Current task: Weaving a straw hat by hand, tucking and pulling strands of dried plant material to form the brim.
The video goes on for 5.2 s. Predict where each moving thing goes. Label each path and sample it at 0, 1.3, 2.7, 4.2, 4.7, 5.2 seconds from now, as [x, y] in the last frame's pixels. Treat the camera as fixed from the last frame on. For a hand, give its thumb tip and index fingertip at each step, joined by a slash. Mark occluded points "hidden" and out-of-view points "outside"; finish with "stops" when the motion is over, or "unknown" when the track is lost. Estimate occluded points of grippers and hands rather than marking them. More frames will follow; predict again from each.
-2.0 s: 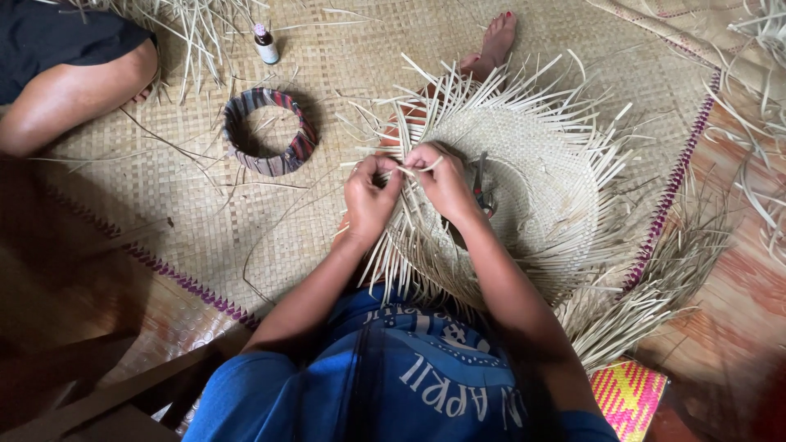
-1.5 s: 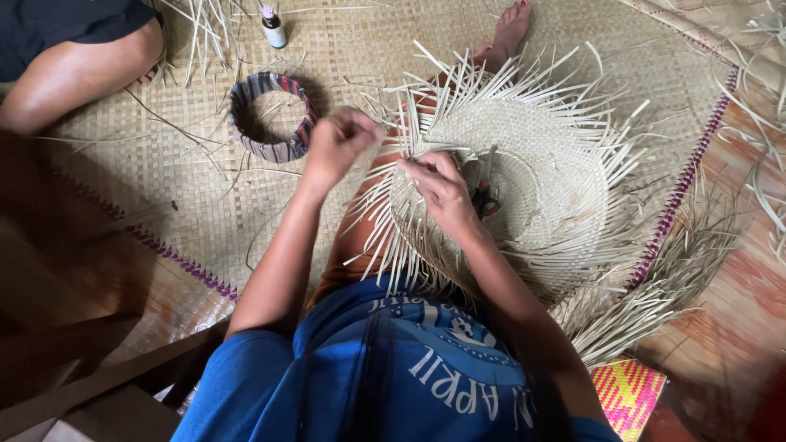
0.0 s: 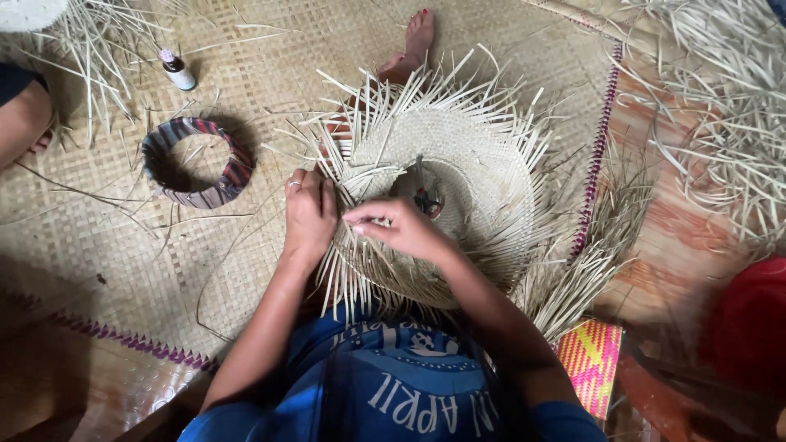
left hand: [330, 183]/[327, 185] [338, 200]/[337, 196] [335, 191]/[340, 192] stops
right hand: [360, 226]/[349, 224] [347, 186]/[351, 180] [348, 180]/[342, 184] [333, 169]/[333, 166] [337, 183]/[338, 167] [341, 190]/[337, 192]

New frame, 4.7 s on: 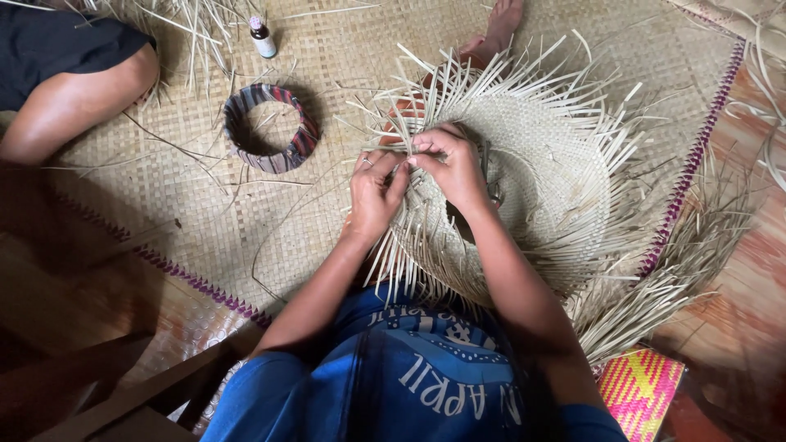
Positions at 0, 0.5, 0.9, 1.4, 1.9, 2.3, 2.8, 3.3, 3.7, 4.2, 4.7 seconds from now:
left hand: [406, 163]/[410, 164] [402, 165]/[402, 172] [409, 168]/[397, 159] [402, 163]/[402, 162] [356, 131]/[356, 130] [393, 166]/[391, 160] [387, 172]/[396, 175] [394, 175]/[405, 173] [402, 171]/[401, 171] [401, 172]/[401, 169] [403, 178]/[404, 172]
right hand: [406, 161]/[410, 146] [409, 169]/[405, 170] [408, 165]/[411, 161] [408, 159]/[407, 158] [403, 163]/[396, 150] [407, 163]/[399, 153] [399, 184]/[405, 190] [409, 166]/[404, 163] [421, 160]/[415, 159] [435, 153]/[433, 158] [413, 168]/[416, 172]

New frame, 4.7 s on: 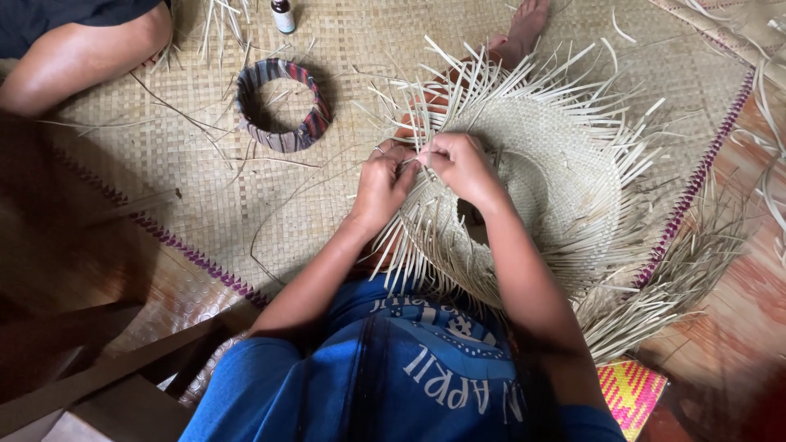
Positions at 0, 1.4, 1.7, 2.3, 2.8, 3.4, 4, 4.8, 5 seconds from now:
right hand: [426, 160]/[429, 164] [450, 141]/[453, 115] [444, 144]/[438, 145] [476, 146]/[470, 143] [424, 169]/[436, 138] [419, 157]/[431, 141] [429, 165]/[419, 163] [424, 146]/[419, 137] [422, 153]/[420, 143]

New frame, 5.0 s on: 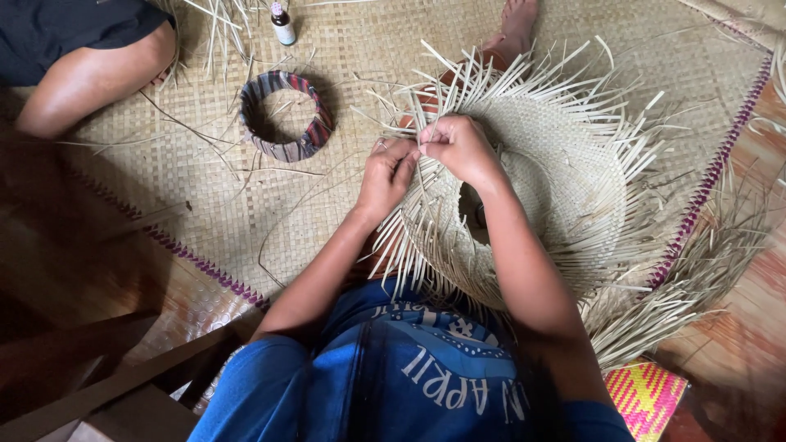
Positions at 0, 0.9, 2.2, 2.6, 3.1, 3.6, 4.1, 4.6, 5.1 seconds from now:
left hand: [414, 155]/[422, 158] [421, 152]/[423, 158] [418, 155]/[419, 151] [414, 138]/[404, 146] [398, 132]/[407, 123] [393, 156]/[406, 156] [413, 158]/[412, 157] [408, 161]/[414, 158] [413, 165]/[412, 162]
right hand: [423, 152]/[420, 143] [429, 132]/[419, 133] [421, 151]/[420, 146] [417, 153]/[416, 146] [428, 132]/[424, 116] [411, 165]/[413, 159] [415, 155]/[424, 169] [424, 159]/[419, 155] [437, 150]/[432, 147]

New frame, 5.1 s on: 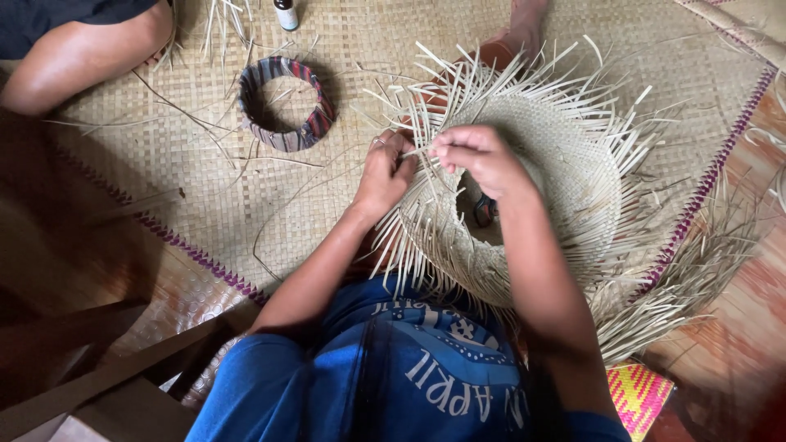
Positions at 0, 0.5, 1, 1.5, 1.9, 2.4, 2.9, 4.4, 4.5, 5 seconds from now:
right hand: [439, 147]/[435, 144] [446, 128]/[437, 156] [433, 155]/[424, 152] [432, 149]/[430, 145] [435, 155]/[432, 154] [425, 153]/[427, 153] [429, 141]/[423, 139] [426, 139]/[433, 136] [423, 148]/[430, 138] [424, 152]/[429, 145]

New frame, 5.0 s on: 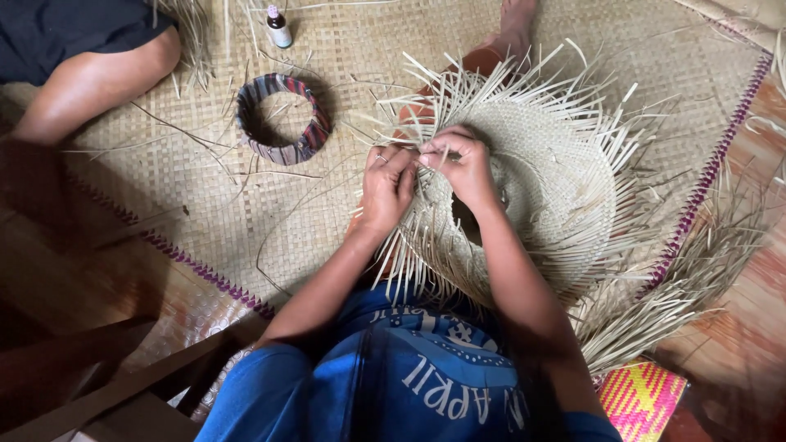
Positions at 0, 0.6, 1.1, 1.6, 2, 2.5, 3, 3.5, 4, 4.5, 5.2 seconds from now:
left hand: [413, 165]/[419, 165] [415, 159]/[408, 161] [413, 148]/[404, 151] [396, 144]/[400, 145] [402, 156]/[407, 161] [396, 157]/[412, 157] [406, 160]/[415, 156] [410, 155]/[411, 155] [408, 155]/[409, 159] [405, 153]/[410, 159] [416, 153]/[415, 156]
right hand: [419, 158]/[423, 151] [433, 151]/[421, 149] [419, 154]/[418, 152] [413, 163]/[411, 146] [415, 139]/[407, 147] [417, 161]/[414, 158] [425, 152]/[423, 153] [435, 146]/[432, 145] [416, 166]/[417, 147] [418, 158]/[412, 158] [425, 146]/[420, 138]

